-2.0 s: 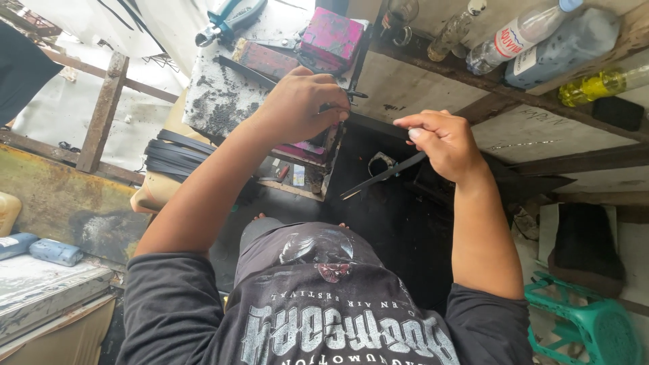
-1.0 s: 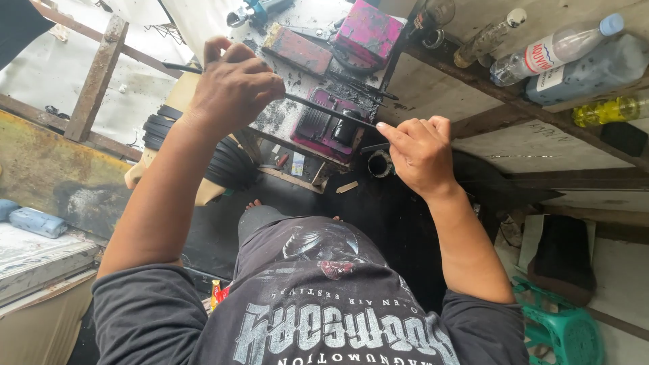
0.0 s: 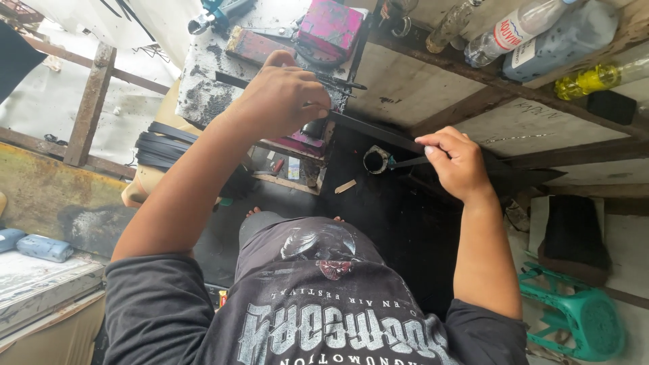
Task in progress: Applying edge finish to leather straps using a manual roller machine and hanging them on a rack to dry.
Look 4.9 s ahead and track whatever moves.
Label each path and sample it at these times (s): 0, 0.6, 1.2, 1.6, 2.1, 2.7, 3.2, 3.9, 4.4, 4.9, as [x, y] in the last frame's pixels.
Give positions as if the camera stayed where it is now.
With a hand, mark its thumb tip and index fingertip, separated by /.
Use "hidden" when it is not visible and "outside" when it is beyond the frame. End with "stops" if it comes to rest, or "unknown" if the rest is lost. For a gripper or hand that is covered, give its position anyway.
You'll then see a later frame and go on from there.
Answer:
long black leather strap: [375, 132] [380, 120] [292, 102] [294, 107] [343, 121] [371, 131] [388, 138] [402, 144] [430, 156] [456, 164]
left hand: [326, 108]/[321, 113] [344, 102]/[345, 101] [231, 80]/[222, 93] [234, 85]/[228, 97] [278, 101]/[271, 109] [301, 109]/[295, 112] [315, 116]/[314, 118] [331, 121]/[327, 123] [356, 130]/[354, 132] [389, 140]/[392, 140]
right hand: [430, 147]/[418, 142] [418, 124]/[406, 119] [368, 119]/[356, 116] [369, 118]/[350, 121] [412, 134]/[393, 135] [439, 147]/[420, 147] [454, 155]/[438, 154] [466, 163]/[451, 162] [492, 181]/[487, 173] [506, 202]/[508, 193]

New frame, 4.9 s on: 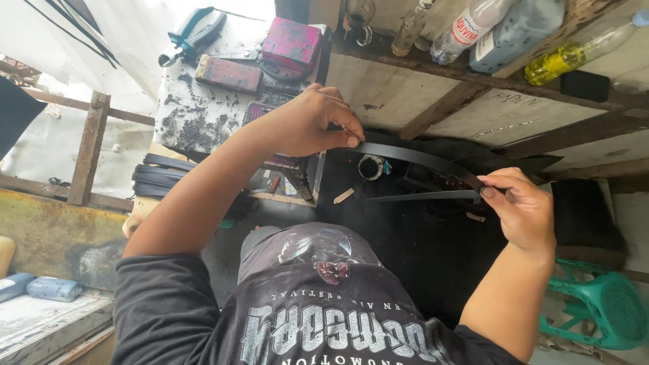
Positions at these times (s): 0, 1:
long black leather strap: [426, 159] [466, 156]
left hand: [355, 144]/[359, 143] [439, 137]/[441, 137]
right hand: [483, 191]/[484, 182] [505, 193]/[496, 190]

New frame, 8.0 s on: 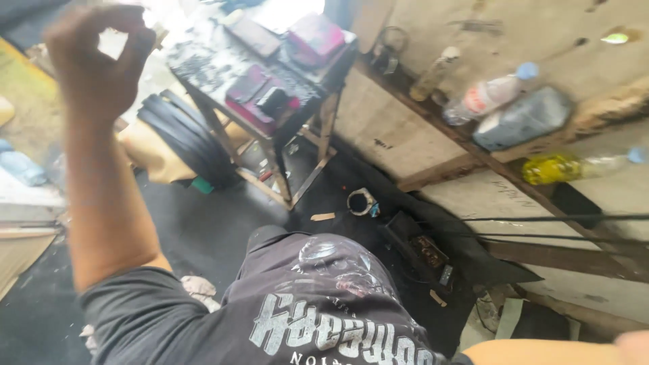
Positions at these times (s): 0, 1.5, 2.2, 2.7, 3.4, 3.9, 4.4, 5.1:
long black leather strap: hidden hidden [156, 132] [136, 136] [223, 168] [244, 175] [226, 175] [216, 170]
left hand: [146, 37]/[138, 30] [167, 133]/[164, 137] [146, 125]/[151, 123] [133, 129]/[140, 120] [196, 152]/[202, 150] [199, 150]/[207, 146] [156, 139]/[166, 130] [138, 131]/[147, 119]

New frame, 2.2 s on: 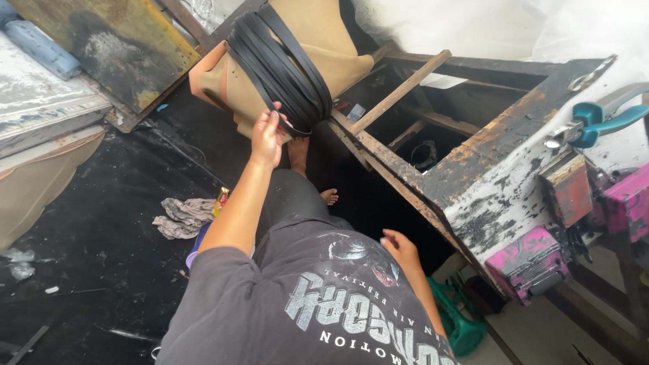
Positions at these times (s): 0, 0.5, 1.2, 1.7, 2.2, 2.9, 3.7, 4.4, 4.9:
long black leather strap: [286, 122] [331, 220] [428, 288] [454, 311] [438, 307] [439, 315] [388, 258] [387, 242] [387, 261]
left hand: [276, 112]/[278, 104] [311, 188]/[321, 179] [392, 247]/[395, 242] [411, 270]/[415, 259] [368, 250]/[378, 237] [361, 252]/[372, 241] [330, 253]/[347, 251] [356, 255]/[369, 241] [357, 233]/[353, 216]
right hand: [383, 241]/[384, 230] [350, 244]/[348, 222] [454, 318]/[449, 310] [473, 336]/[471, 327] [477, 339]/[480, 342] [491, 350]/[493, 356] [466, 293]/[473, 290] [447, 287]/[454, 280] [444, 294]/[449, 286]

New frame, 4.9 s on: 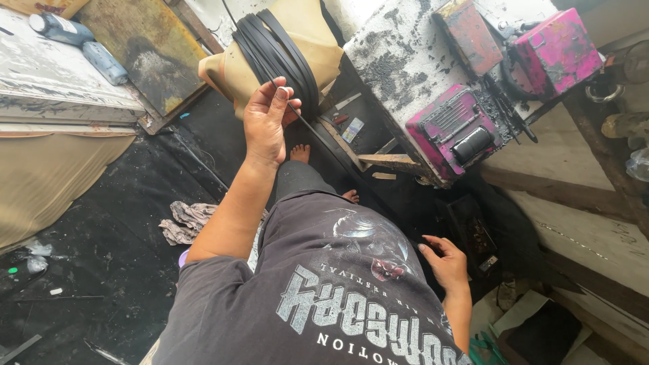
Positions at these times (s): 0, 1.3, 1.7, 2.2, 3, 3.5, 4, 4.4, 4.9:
long black leather strap: [322, 141] [394, 228] [429, 216] [442, 207] [412, 223] [375, 185] [397, 123] [402, 126] [402, 130]
left hand: [283, 89]/[282, 79] [388, 229]/[391, 223] [358, 166]/[362, 160] [331, 121]/[335, 115] [352, 194]/[372, 166] [389, 185]/[390, 181] [417, 129]/[426, 114] [421, 132]/[431, 118] [423, 135]/[435, 118]
right hand: [420, 247]/[424, 237] [400, 237]/[401, 226] [491, 275]/[494, 267] [542, 300]/[551, 298] [442, 257]/[440, 252] [443, 221]/[452, 208] [456, 177]/[508, 148] stops

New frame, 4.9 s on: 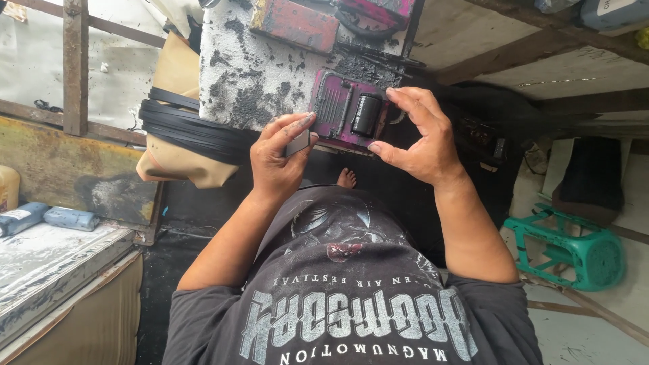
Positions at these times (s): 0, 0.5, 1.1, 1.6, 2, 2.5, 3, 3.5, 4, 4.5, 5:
right hand: [372, 144]/[389, 94] [371, 143]/[387, 92] [371, 142]/[386, 91] [371, 142]/[386, 92] [382, 141]/[390, 95] [378, 143]/[389, 96] [377, 143]/[387, 94] [379, 145]/[389, 95] [374, 155]/[393, 92] [363, 151]/[363, 87] [362, 148]/[358, 85]

